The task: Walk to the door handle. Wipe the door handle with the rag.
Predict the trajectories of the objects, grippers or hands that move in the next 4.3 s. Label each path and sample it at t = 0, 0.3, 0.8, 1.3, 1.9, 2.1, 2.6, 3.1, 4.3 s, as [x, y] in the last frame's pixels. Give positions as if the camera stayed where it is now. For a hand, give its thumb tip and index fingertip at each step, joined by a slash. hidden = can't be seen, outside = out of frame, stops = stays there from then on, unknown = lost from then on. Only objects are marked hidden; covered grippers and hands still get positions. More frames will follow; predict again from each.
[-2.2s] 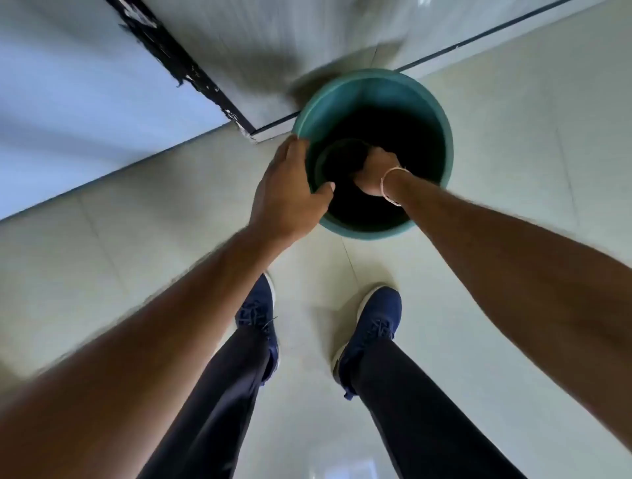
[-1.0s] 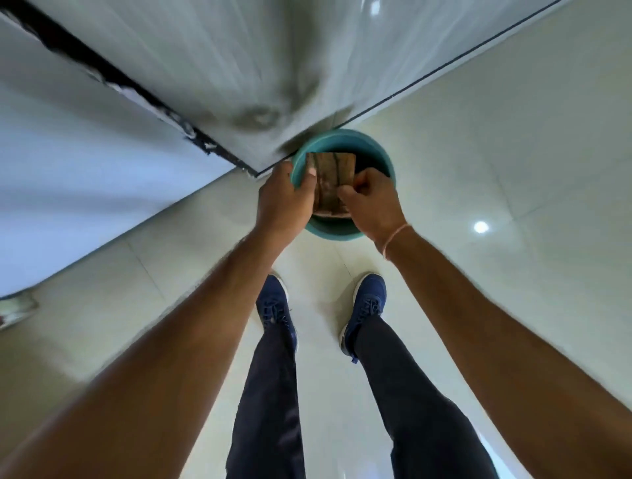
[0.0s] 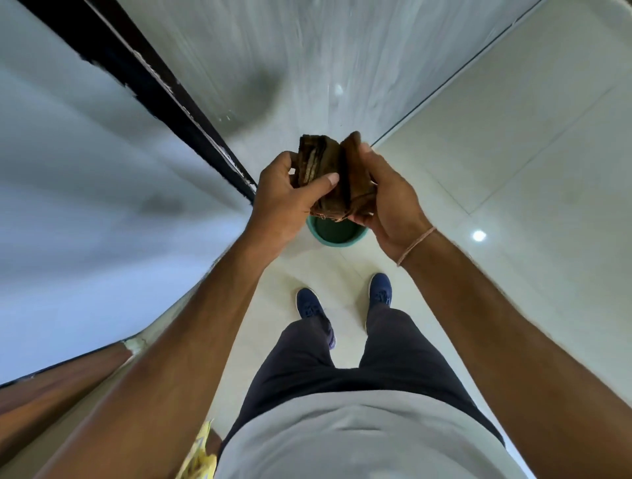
brown folded rag: [334, 178] [317, 192] [288, 270] outside outside outside outside outside outside
left hand: [335, 176]/[318, 170] [302, 186]/[281, 175] [287, 268]/[275, 268] outside outside outside outside outside outside
right hand: [359, 151]/[336, 165] [351, 176]/[339, 180] [307, 267]/[294, 250] [165, 463]/[133, 457] outside outside outside outside outside

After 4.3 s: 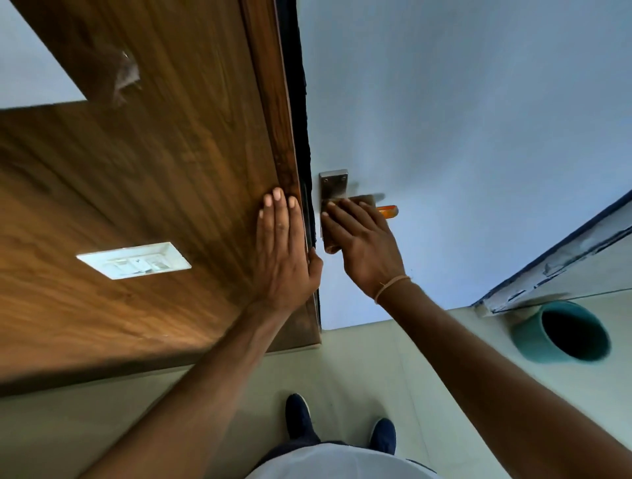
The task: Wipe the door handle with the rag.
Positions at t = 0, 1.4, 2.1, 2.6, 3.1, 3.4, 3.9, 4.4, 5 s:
brown folded rag: [348, 219] [398, 215] [388, 216] [389, 214] [363, 215] [361, 212] [353, 213] [363, 212] [373, 210]
right hand: [346, 235]/[329, 211] [399, 232]/[388, 200] [388, 235]/[377, 203] [395, 230]/[386, 200] [345, 237]/[347, 211] [350, 221]/[346, 213] [344, 221]/[336, 213] [348, 218]/[347, 212] [361, 217]/[360, 207]

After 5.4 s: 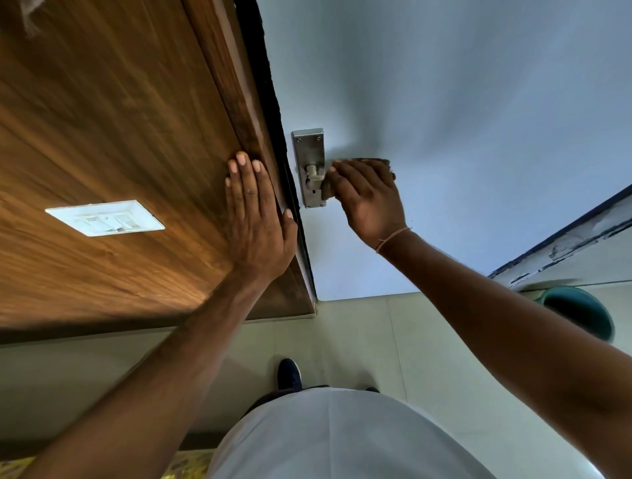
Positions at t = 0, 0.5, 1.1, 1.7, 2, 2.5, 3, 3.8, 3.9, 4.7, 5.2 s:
brown folded rag: [354, 177] [369, 180] [384, 206] [330, 214] [317, 204] [332, 203] [328, 202] [361, 201] [348, 203] [338, 177] [330, 180]
right hand: [349, 181]/[338, 167] [372, 185]/[360, 177] [385, 199]/[393, 188] [349, 198]/[333, 196] [332, 206]/[318, 184] [347, 203]/[337, 186] [345, 206]/[333, 187] [373, 206]/[361, 186] [364, 208]/[348, 191] [320, 188]/[326, 187] [327, 188]/[332, 171]

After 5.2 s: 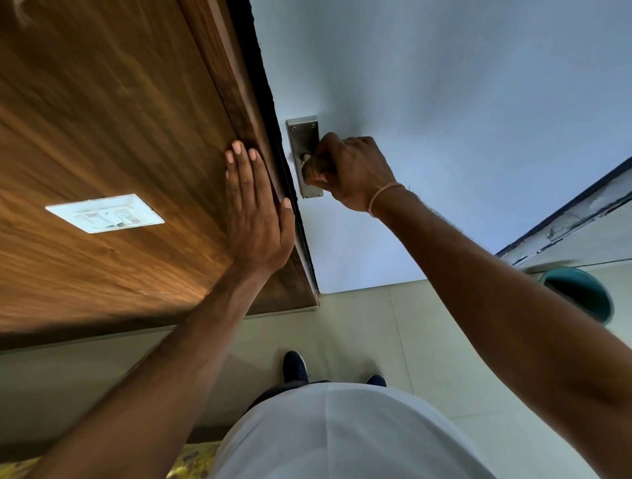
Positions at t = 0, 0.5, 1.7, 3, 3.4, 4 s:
brown folded rag: [326, 166] [332, 177] [335, 178] [336, 168] [322, 170] [316, 170]
right hand: [323, 174]/[327, 157] [312, 156]/[330, 170] [305, 161]/[325, 171] [337, 167]/[334, 153] [314, 170]/[312, 151] [306, 177]/[316, 165]

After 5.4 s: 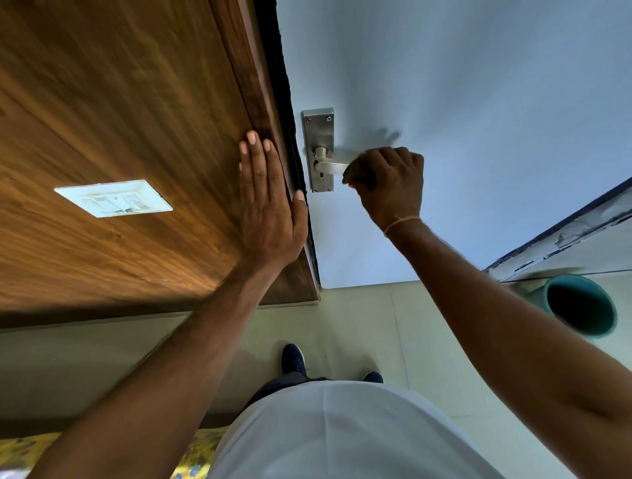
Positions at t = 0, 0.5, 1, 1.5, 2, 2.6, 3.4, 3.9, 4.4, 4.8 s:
brown folded rag: [365, 172] [353, 168] [346, 168] [376, 187] [327, 191] [319, 186] [368, 183] [382, 173] [339, 151] [335, 142]
right hand: [359, 180]/[363, 173] [346, 176]/[354, 161] [335, 173]/[341, 155] [367, 189]/[379, 169] [336, 186]/[324, 179] [322, 196]/[318, 171] [368, 185]/[376, 165] [386, 180]/[386, 156] [337, 161]/[325, 148] [337, 148]/[332, 122]

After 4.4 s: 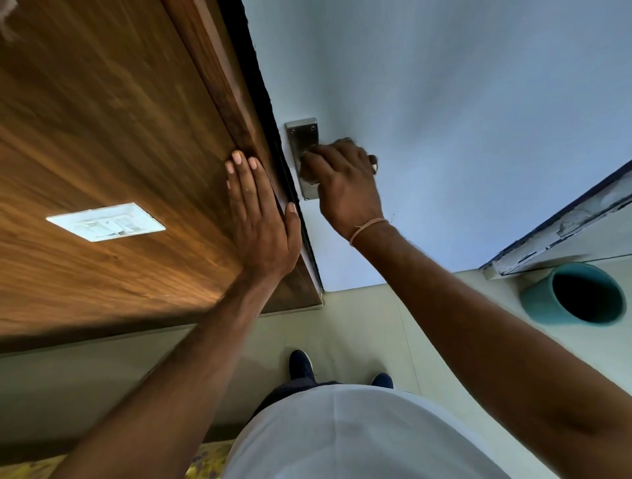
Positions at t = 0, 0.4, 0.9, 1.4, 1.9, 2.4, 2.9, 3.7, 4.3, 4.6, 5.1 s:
brown folded rag: [326, 161] [319, 153] [318, 172] [320, 175] [320, 173] [363, 165] [337, 193] [349, 182] [343, 161] [294, 180] [302, 178]
right hand: [324, 171]/[311, 159] [322, 160]/[316, 134] [328, 183]/[316, 151] [330, 181]/[314, 155] [328, 184]/[314, 156] [370, 181]/[362, 152] [347, 201]/[338, 187] [357, 202]/[357, 170] [346, 179]/[337, 156] [294, 181]/[298, 178] [313, 176]/[303, 179]

